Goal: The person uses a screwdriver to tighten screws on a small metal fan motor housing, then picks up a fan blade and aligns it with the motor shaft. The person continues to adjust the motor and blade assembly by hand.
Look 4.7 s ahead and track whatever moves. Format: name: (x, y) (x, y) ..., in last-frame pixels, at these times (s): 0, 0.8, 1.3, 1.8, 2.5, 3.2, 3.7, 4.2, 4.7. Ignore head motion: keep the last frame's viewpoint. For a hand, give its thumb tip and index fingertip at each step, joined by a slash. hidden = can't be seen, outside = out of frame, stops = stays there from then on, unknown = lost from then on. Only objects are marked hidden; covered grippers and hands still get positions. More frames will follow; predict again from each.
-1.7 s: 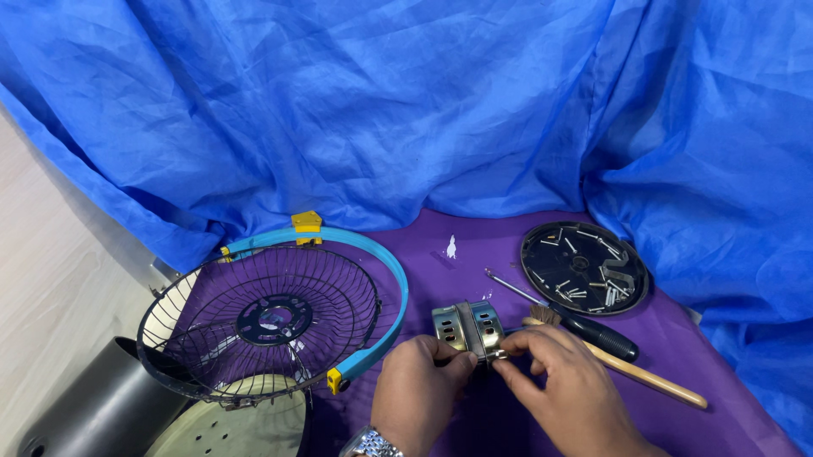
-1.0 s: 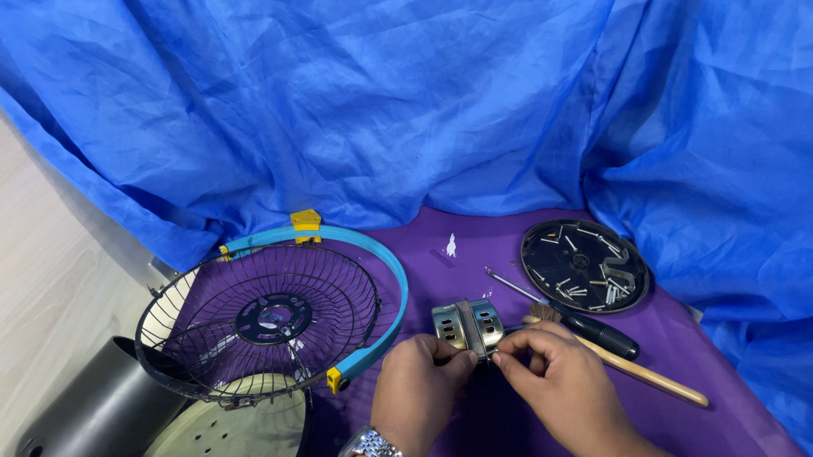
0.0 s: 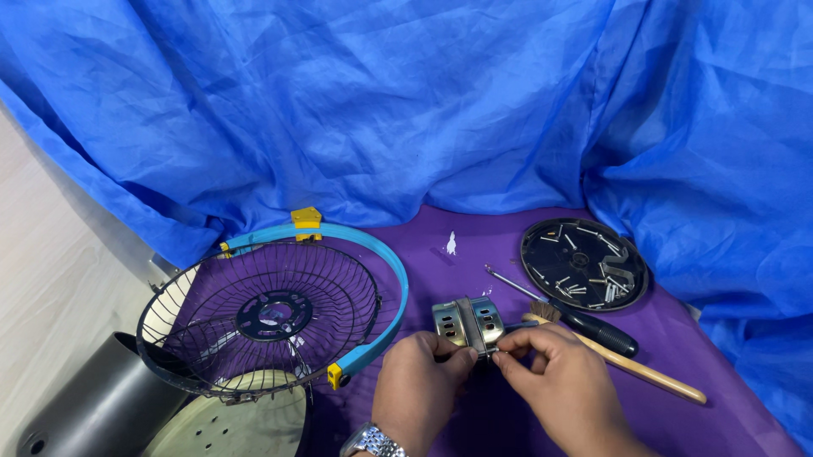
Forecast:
left hand: (474, 350)/(464, 369) (473, 353)/(463, 369) (473, 352)/(463, 370) (471, 356)/(457, 356) (489, 364)/(457, 356) stops

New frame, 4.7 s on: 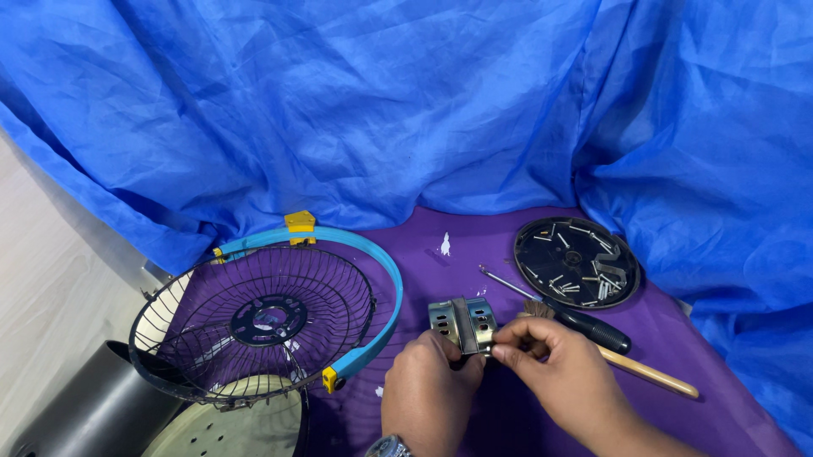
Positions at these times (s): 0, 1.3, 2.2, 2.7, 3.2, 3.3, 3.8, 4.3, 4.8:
right hand: (494, 350)/(495, 343) (491, 352)/(498, 358) (492, 359)/(497, 341) (492, 355)/(496, 343) (492, 351)/(497, 357) (491, 351)/(498, 361) (490, 348)/(495, 359) (489, 351)/(496, 355) (487, 353)/(493, 341)

